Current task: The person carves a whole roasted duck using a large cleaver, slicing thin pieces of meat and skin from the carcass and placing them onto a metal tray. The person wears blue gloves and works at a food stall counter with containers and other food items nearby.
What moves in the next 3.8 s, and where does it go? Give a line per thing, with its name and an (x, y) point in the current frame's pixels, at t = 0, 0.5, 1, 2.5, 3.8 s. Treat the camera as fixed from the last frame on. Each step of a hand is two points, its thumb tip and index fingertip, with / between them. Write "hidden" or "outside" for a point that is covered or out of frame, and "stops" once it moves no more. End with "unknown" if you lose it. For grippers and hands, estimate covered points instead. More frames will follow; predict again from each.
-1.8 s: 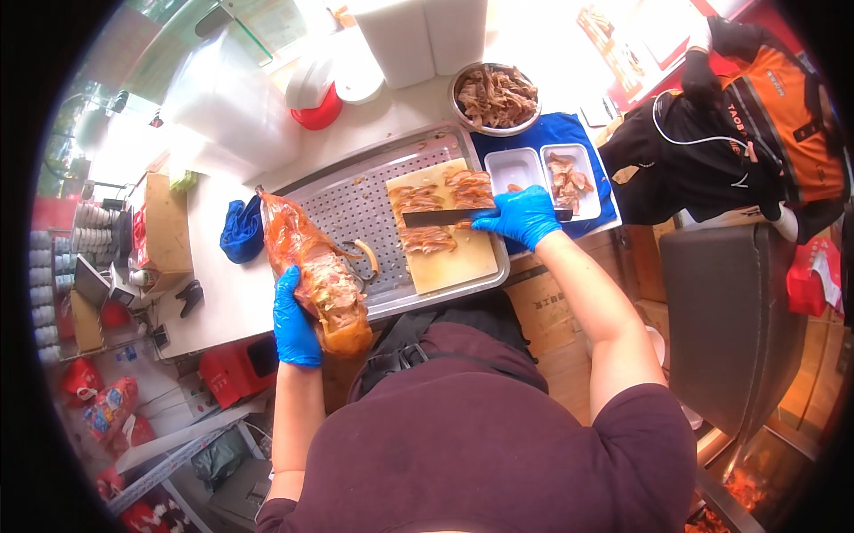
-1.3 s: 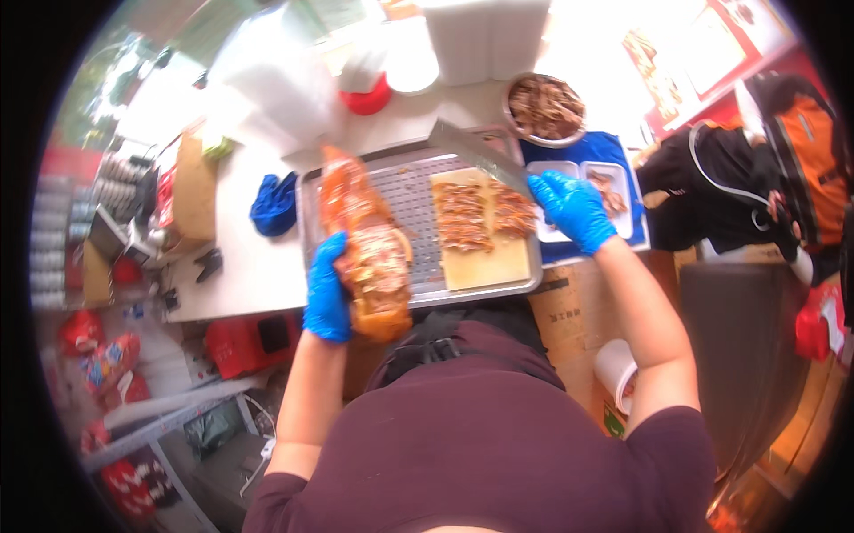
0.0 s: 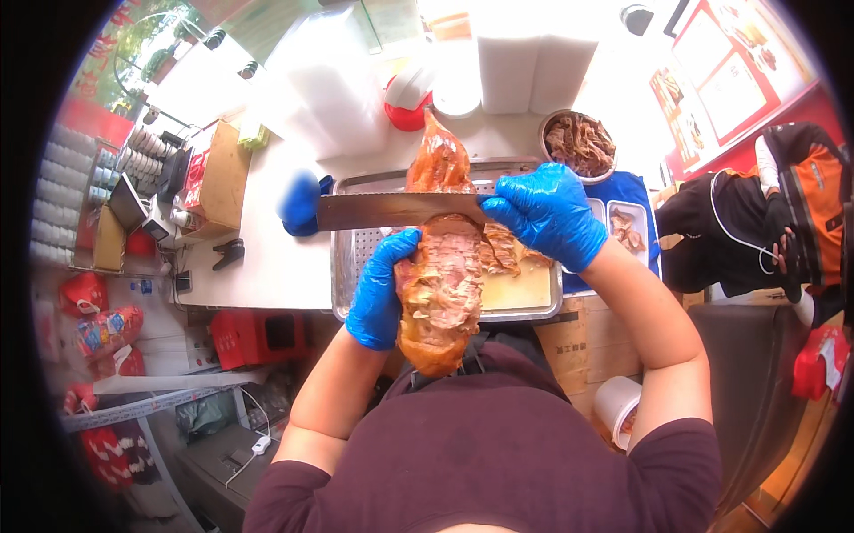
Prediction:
whole roasted duck: (440, 253) (445, 254) (420, 237) (395, 258) (389, 259)
long steel cleaver: (420, 209) (435, 212) (494, 200) (536, 254) (535, 254)
thin duck slice: hidden (455, 221) (516, 218) (536, 260) hidden
left hand: (408, 234)/(442, 223) (417, 229)/(452, 223) (409, 222)/(425, 216) (380, 240)/(398, 233) (536, 273)/(543, 265)
right hand: (489, 205)/(516, 209) (476, 234)/(502, 217) (525, 237)/(542, 238) (548, 266)/(575, 254) (560, 251)/(572, 250)

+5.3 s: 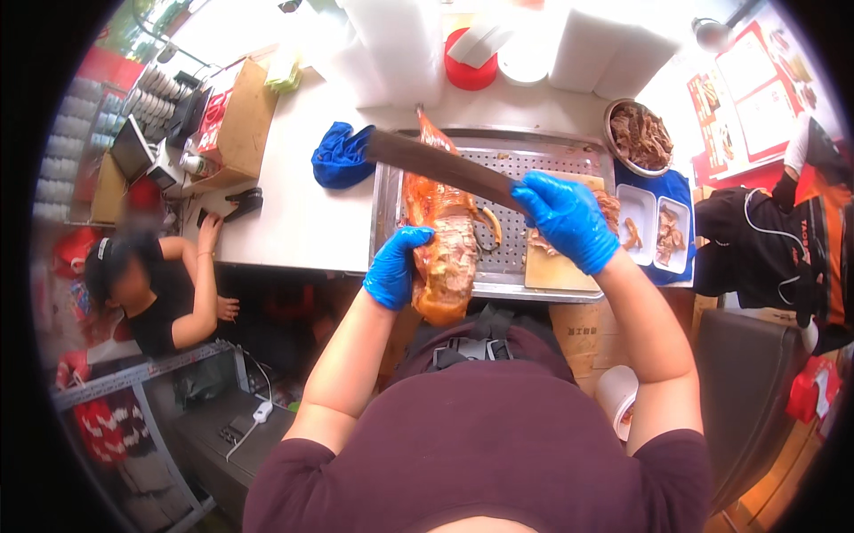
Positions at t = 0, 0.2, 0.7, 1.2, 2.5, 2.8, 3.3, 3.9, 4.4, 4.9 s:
whole roasted duck: (440, 227) (443, 212) (453, 223) (466, 225) (435, 216) (449, 222) (510, 229) (508, 224) (505, 227) (527, 224)
long steel cleaver: (460, 173) (415, 159) (445, 165) (444, 167) (566, 236) (573, 217) (485, 146) (476, 158) (533, 182) (511, 159)
thin duck slice: hidden hidden hidden (485, 187) (586, 248) hidden hidden hidden hidden hidden
left hand: (428, 234)/(448, 216) (419, 228)/(452, 197) (422, 223)/(466, 196) (430, 218)/(475, 192) (415, 214)/(437, 195) (434, 223)/(456, 200) (493, 232)/(520, 196) (486, 231)/(516, 200) (488, 223)/(521, 201) (522, 202)/(541, 193)
right hand: (517, 195)/(522, 195) (494, 170)/(507, 168) (520, 179)/(533, 176) (527, 188)/(535, 182) (594, 247)/(605, 252) (598, 242)/(615, 244) (572, 165)/(583, 174) (571, 170)/(588, 182) (590, 191)/(604, 195) (548, 203)/(564, 184)

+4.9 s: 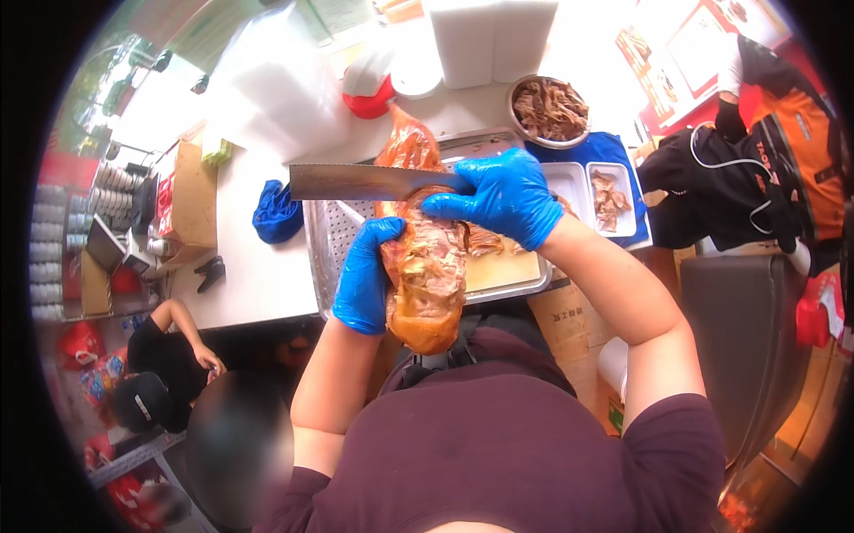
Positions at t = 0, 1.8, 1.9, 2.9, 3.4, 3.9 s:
whole roasted duck: (423, 237) (356, 258) (356, 258) (386, 253) (401, 258) (402, 258)
long steel cleaver: (387, 183) (502, 218) (501, 219) (489, 170) (344, 206) (352, 217)
thin duck slice: (430, 197) (526, 240) (525, 240) hidden hidden hidden
left hand: (396, 223)/(427, 205) (329, 267)/(349, 240) (329, 267)/(350, 240) (356, 268)/(384, 233) (366, 276)/(403, 236) (363, 272)/(402, 238)
right hand: (430, 214)/(452, 188) (526, 247)/(548, 228) (524, 247)/(545, 227) (532, 209)/(531, 196) (424, 182)/(453, 181) (434, 192)/(460, 188)

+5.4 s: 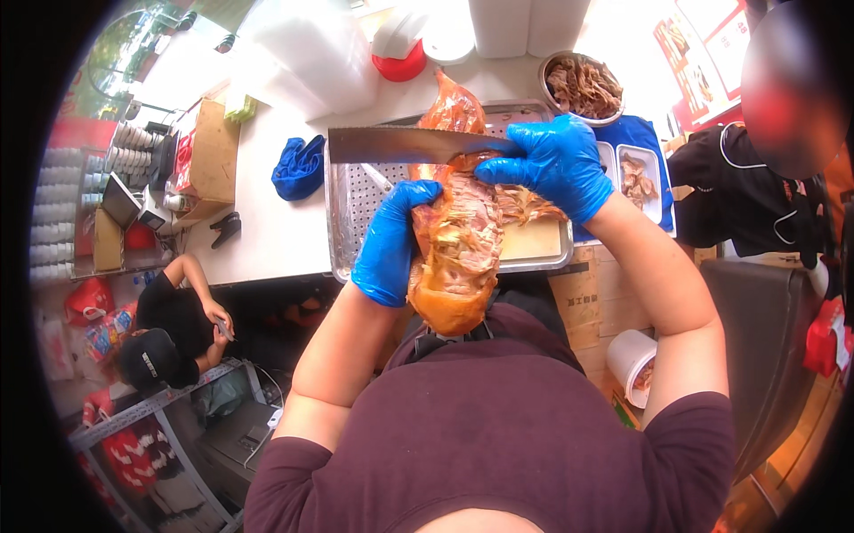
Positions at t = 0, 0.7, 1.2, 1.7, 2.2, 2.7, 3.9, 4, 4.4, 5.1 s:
whole roasted duck: (455, 211) (353, 205) (360, 211) (358, 211) (379, 208) (359, 209) (389, 205) (389, 205) (364, 202) (364, 217)
long steel cleaver: (427, 145) (530, 201) (522, 215) (550, 178) (569, 193) (562, 193) (618, 165) (609, 158) (606, 146) (395, 138)
thin duck slice: (471, 161) (556, 217) (545, 223) hidden hidden hidden hidden hidden hidden hidden
left hand: (427, 186)/(468, 176) (327, 203)/(352, 184) (328, 210)/(354, 193) (326, 210)/(351, 192) (342, 201)/(373, 186) (371, 223)/(359, 212) (551, 225)/(557, 220) (544, 223)/(555, 216) (390, 231)/(352, 217) (347, 224)/(381, 195)
right hand: (479, 174)/(490, 150) (570, 221)/(588, 224) (554, 223)/(574, 220) (569, 208)/(588, 197) (566, 236)/(574, 234) (561, 234)/(568, 238) (606, 205)/(610, 210) (600, 197)/(608, 209) (606, 187)/(618, 186) (458, 147)/(465, 145)

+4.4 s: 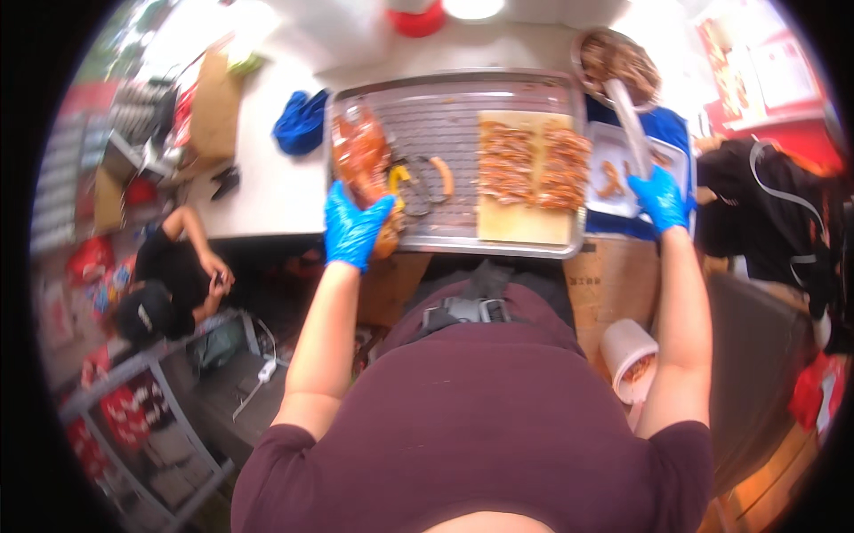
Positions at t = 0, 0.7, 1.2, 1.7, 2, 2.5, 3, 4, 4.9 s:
whole roasted duck: (363, 167) (357, 191) (349, 209) (384, 209) (393, 209) (387, 206) (426, 190) (361, 177) (351, 175)
long steel cleaver: (632, 133) (394, 105) (336, 121) (325, 151) (344, 150) (367, 122) (421, 119) (432, 97) (541, 149)
thin duck slice: hidden hidden hidden hidden (415, 158) (423, 138) (461, 143) (470, 154) (559, 183)
left hand: (389, 198)/(350, 180) (338, 195)/(377, 163) (325, 214)/(372, 170) (345, 213)/(356, 199) (357, 197)/(381, 181) (351, 182)/(413, 157) (429, 176)/(447, 171) (351, 170)/(372, 154) (460, 212)/(462, 180)
right hand: (626, 176)/(639, 177) (465, 122)/(473, 119) (416, 109)/(439, 110) (423, 135)/(453, 133) (426, 143)/(453, 130) (425, 157)/(459, 134) (459, 153)/(492, 149) (487, 158)/(500, 164) (572, 188)/(577, 207)

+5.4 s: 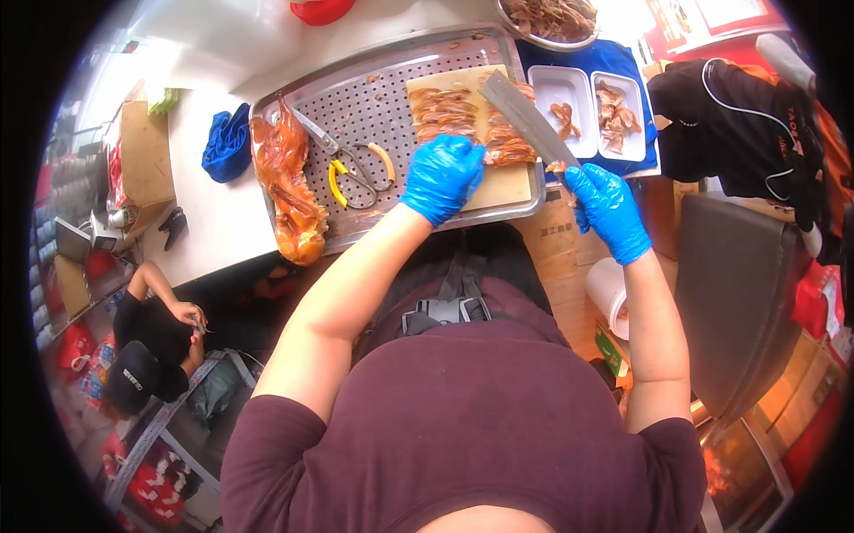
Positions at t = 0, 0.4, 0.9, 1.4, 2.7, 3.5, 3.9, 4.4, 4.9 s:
whole roasted duck: (287, 180) (287, 180) (287, 180) (287, 180) (287, 180) (308, 176) (291, 198) (257, 205) (339, 170)
long steel cleaver: (532, 125) (483, 126) (462, 125) (438, 124) (467, 95) (336, 131) (299, 143) (254, 140) (329, 114)
thin duck slice: (556, 168) (510, 161) (488, 156) (461, 147) hidden hidden hidden hidden hidden
pale strip of duck meat: (450, 168) (437, 167) (454, 188) (460, 182) (453, 184) hidden hidden hidden hidden
left hand: (480, 163)/(480, 155) (422, 167)/(432, 164) (440, 186)/(447, 182) (449, 180)/(455, 178) (396, 199)/(381, 168) (320, 208)/(321, 185) (285, 229)/(317, 188) (246, 278)/(277, 187) (316, 274)/(344, 159)
right hand: (567, 168)/(564, 187) (526, 159)/(536, 187) (502, 160)/(515, 179) (475, 149)/(501, 147) (510, 137)/(521, 123) (363, 158)/(362, 147) (328, 180)/(331, 161) (308, 144)/(337, 162) (402, 99)/(431, 122)

